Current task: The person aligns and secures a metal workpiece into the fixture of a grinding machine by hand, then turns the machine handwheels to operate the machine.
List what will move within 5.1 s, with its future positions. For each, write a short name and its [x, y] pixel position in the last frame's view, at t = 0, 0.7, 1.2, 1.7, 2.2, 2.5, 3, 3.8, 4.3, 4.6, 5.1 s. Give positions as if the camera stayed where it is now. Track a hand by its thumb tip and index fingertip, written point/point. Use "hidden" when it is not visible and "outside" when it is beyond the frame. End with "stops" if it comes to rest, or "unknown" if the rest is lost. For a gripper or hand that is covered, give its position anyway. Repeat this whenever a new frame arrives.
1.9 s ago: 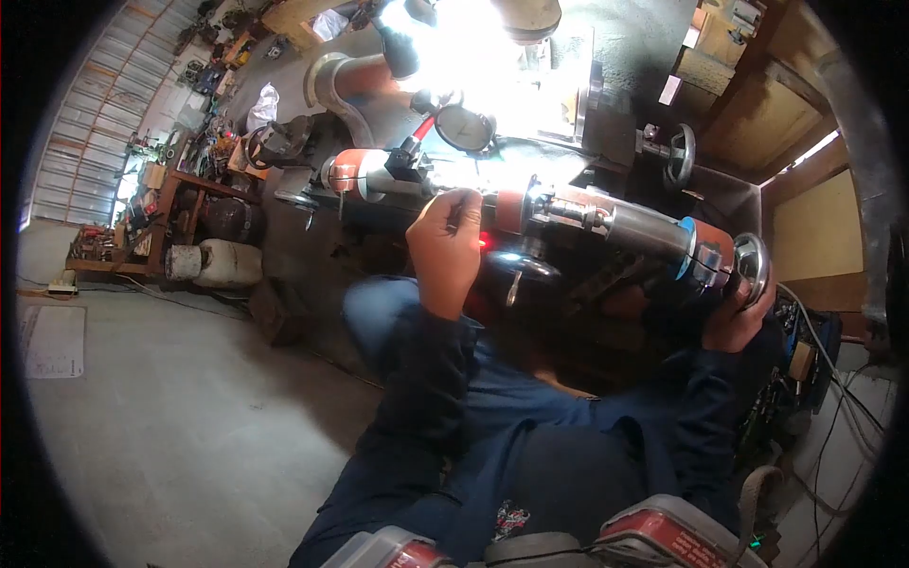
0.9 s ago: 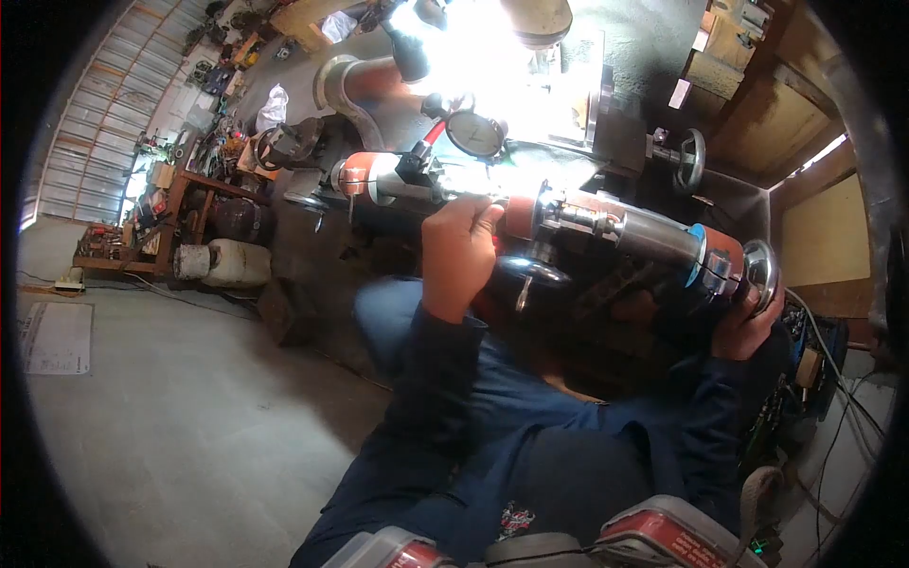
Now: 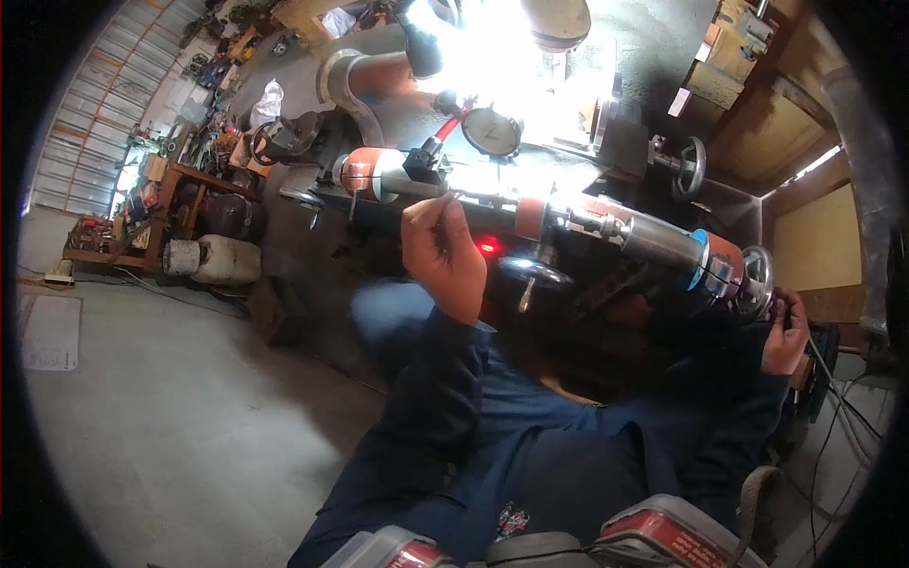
left hand: [454, 208]/[452, 198] [453, 207]/[451, 203] [458, 201]/[457, 196] [489, 197]/[484, 194] [500, 200]/[493, 196] [504, 204]/[497, 198] [504, 209]/[501, 202] [461, 204]/[457, 195] [452, 207]/[447, 196] stops
right hand: [780, 300]/[778, 290] [754, 264]/[751, 258] [746, 297]/[740, 292] [769, 311]/[759, 310] [748, 316]/[744, 310] [748, 317]/[743, 313] [746, 317]/[742, 311] [772, 314]/[771, 304] [769, 259]/[764, 254] [749, 275]/[745, 270] [767, 319]/[761, 312]

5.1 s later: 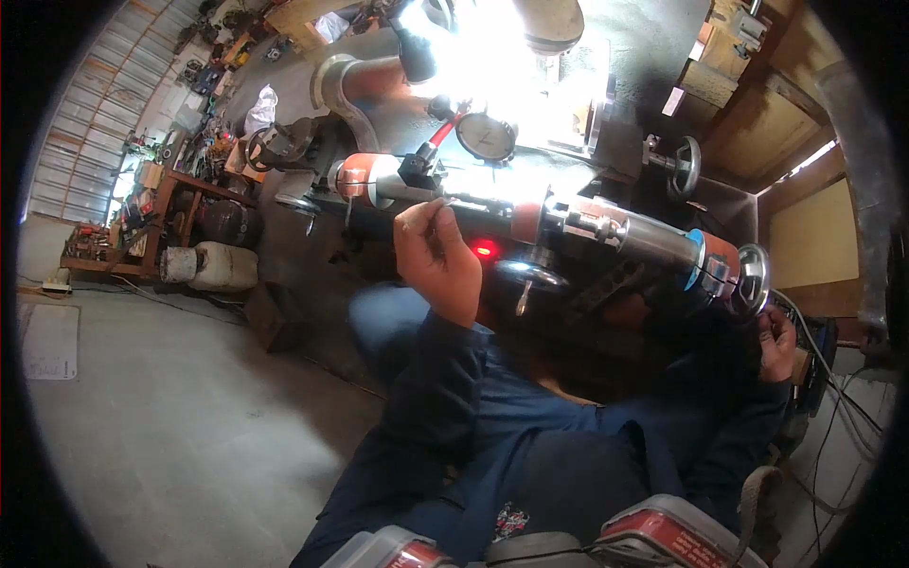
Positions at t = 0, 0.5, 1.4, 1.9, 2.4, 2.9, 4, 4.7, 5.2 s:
left hand: [445, 212]/[439, 204] [444, 211]/[442, 204] [447, 208]/[447, 200] [478, 200]/[473, 197] [497, 207]/[489, 201] [500, 210]/[496, 203] [443, 202]/[439, 194] [438, 205]/[432, 197] unknown
right hand: [764, 316]/[758, 310] [783, 265]/[773, 263] [746, 287]/[739, 286] [759, 311]/[749, 316] [746, 311]/[738, 316] [745, 314]/[739, 312] [784, 289]/[777, 283] [746, 272]/[742, 270] [772, 312]/[765, 302]

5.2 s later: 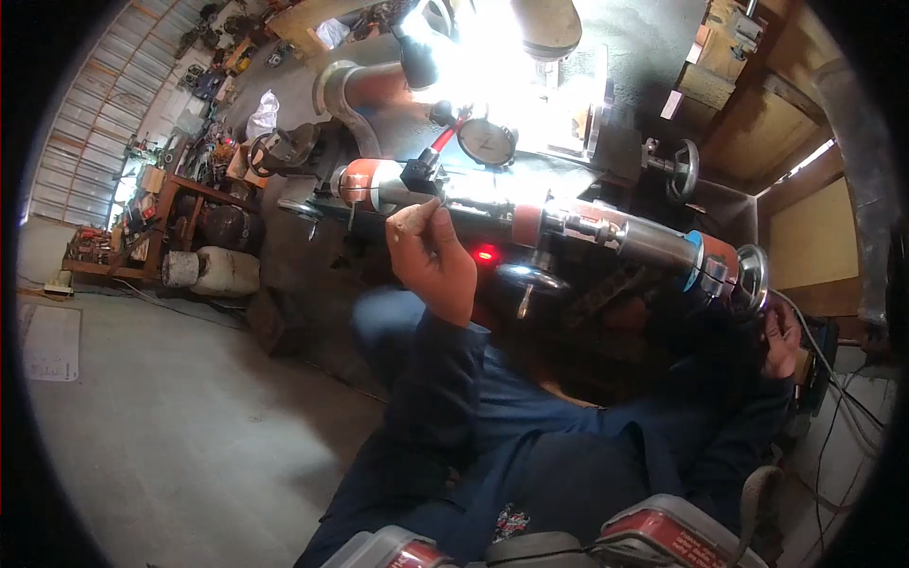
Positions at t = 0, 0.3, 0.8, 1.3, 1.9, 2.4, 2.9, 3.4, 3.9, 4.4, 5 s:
small thin metal piece: [435, 201] [435, 202] [434, 203] [436, 202] [437, 203] [435, 203] [441, 207] [600, 319] [637, 355] hidden hidden
right hand: [771, 311]/[764, 302] [780, 270]/[772, 265] [751, 263]/[745, 261] [754, 315]/[750, 311] [780, 264]/[771, 262] [747, 301]/[741, 303] [779, 283]/[773, 273] [737, 288]/[743, 262] [772, 257]/[766, 250] [747, 317]/[748, 309] [745, 270]/[741, 271]

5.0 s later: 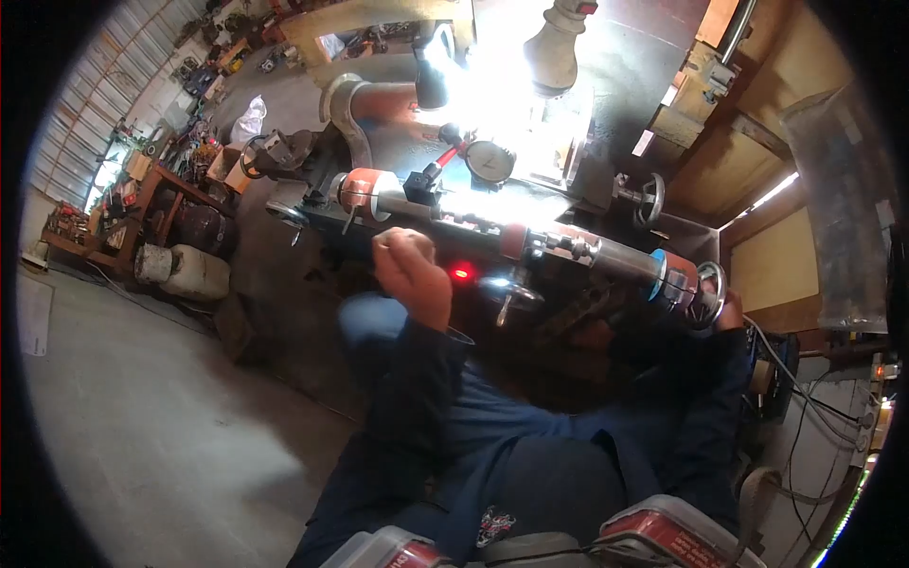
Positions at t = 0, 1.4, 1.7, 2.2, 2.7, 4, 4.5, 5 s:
small thin metal piece: hidden hidden hidden hidden hidden hidden [518, 278] [596, 210]
left hand: [393, 230]/[412, 244] [399, 226]/[411, 235] [403, 226]/[417, 232] [403, 223]/[415, 226] [409, 222]/[420, 229] [404, 226]/[416, 232] [508, 269]/[513, 272] [468, 240]/[464, 233]
right hand: [704, 287]/[701, 289] [701, 320]/[700, 315] [714, 283]/[710, 274] [702, 296]/[701, 296] [732, 288]/[726, 292] [732, 297]/[728, 299] [688, 292]/[685, 277] [612, 214]/[604, 203]

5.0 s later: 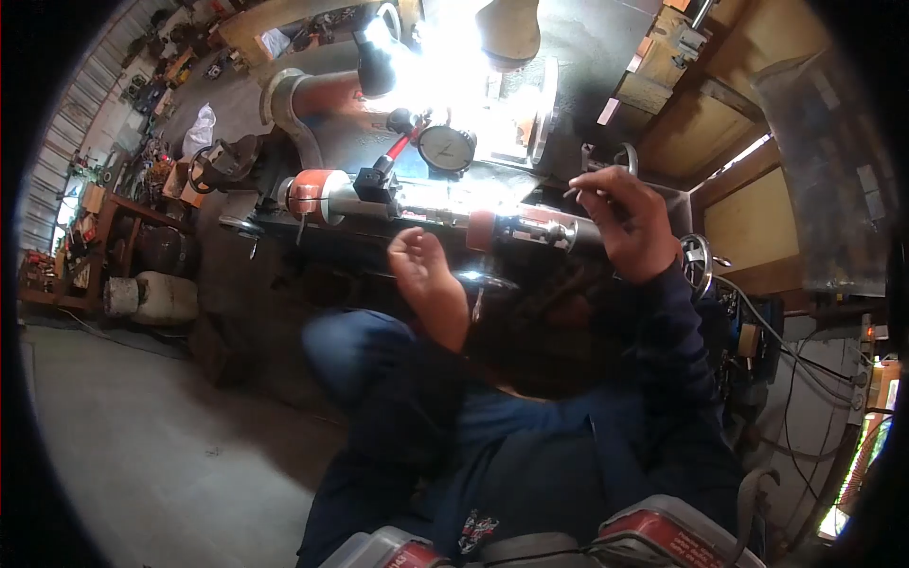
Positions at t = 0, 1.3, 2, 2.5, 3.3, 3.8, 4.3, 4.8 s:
dial indicator with red arm and magnetic base: [445, 149] [749, 364] hidden hidden hidden hidden hidden hidden
chrome cross-feed handwheel: [486, 281] [486, 281] [484, 284] [468, 283] [464, 293] [482, 298] [463, 306] [482, 293]
gray metal feed handwheel: [625, 160] [625, 160] [625, 160] [625, 160] [619, 176] [626, 171] [616, 182] [627, 171]
left hand: [431, 238]/[426, 230] [682, 392]/[702, 347] [487, 291]/[487, 274] [501, 300]/[498, 298] [496, 299]/[502, 304] [515, 316]/[525, 319] [471, 293]/[473, 281] [490, 300]/[493, 287]
right hand: [591, 197]/[582, 185] [758, 381]/[761, 344] [777, 377]/[778, 375] [765, 266]/[764, 260] [626, 199]/[623, 199] [638, 209]/[635, 209] [625, 203]/[621, 199] [641, 162]/[640, 174]

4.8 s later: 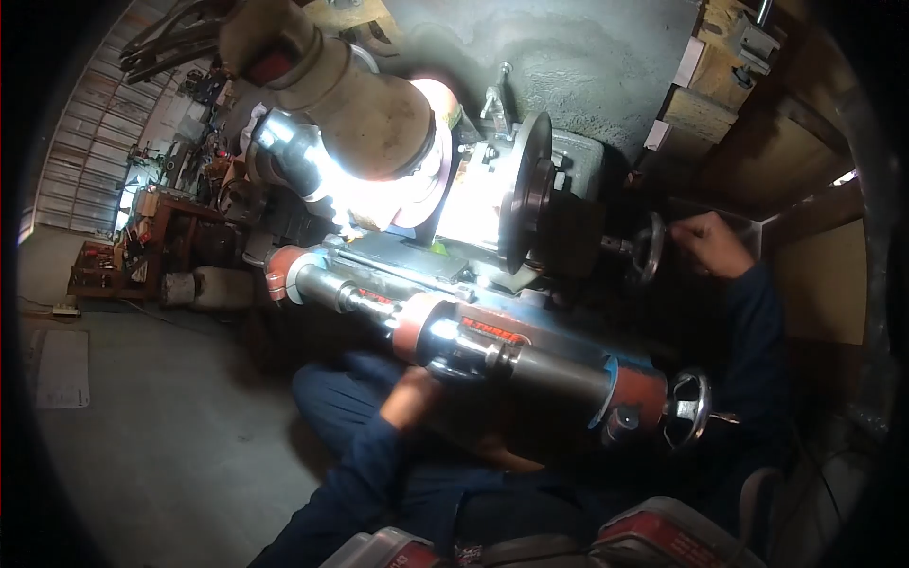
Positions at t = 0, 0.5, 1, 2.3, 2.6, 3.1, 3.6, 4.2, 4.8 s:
left hand: [459, 382]/[468, 366] [488, 383]/[495, 377] [484, 383]/[486, 382] [426, 340]/[459, 341] [495, 432]/[451, 371] [460, 358]/[452, 340] [422, 344]/[442, 329] [447, 355]/[450, 345] [445, 331]/[449, 312]
right hand: [673, 234]/[671, 248] [661, 296]/[662, 295] [664, 285]/[663, 287] [662, 280]/[667, 301] [650, 299]/[644, 291] [663, 259]/[656, 244] [669, 263]/[665, 256] [652, 268]/[645, 261] [655, 312]/[659, 297]

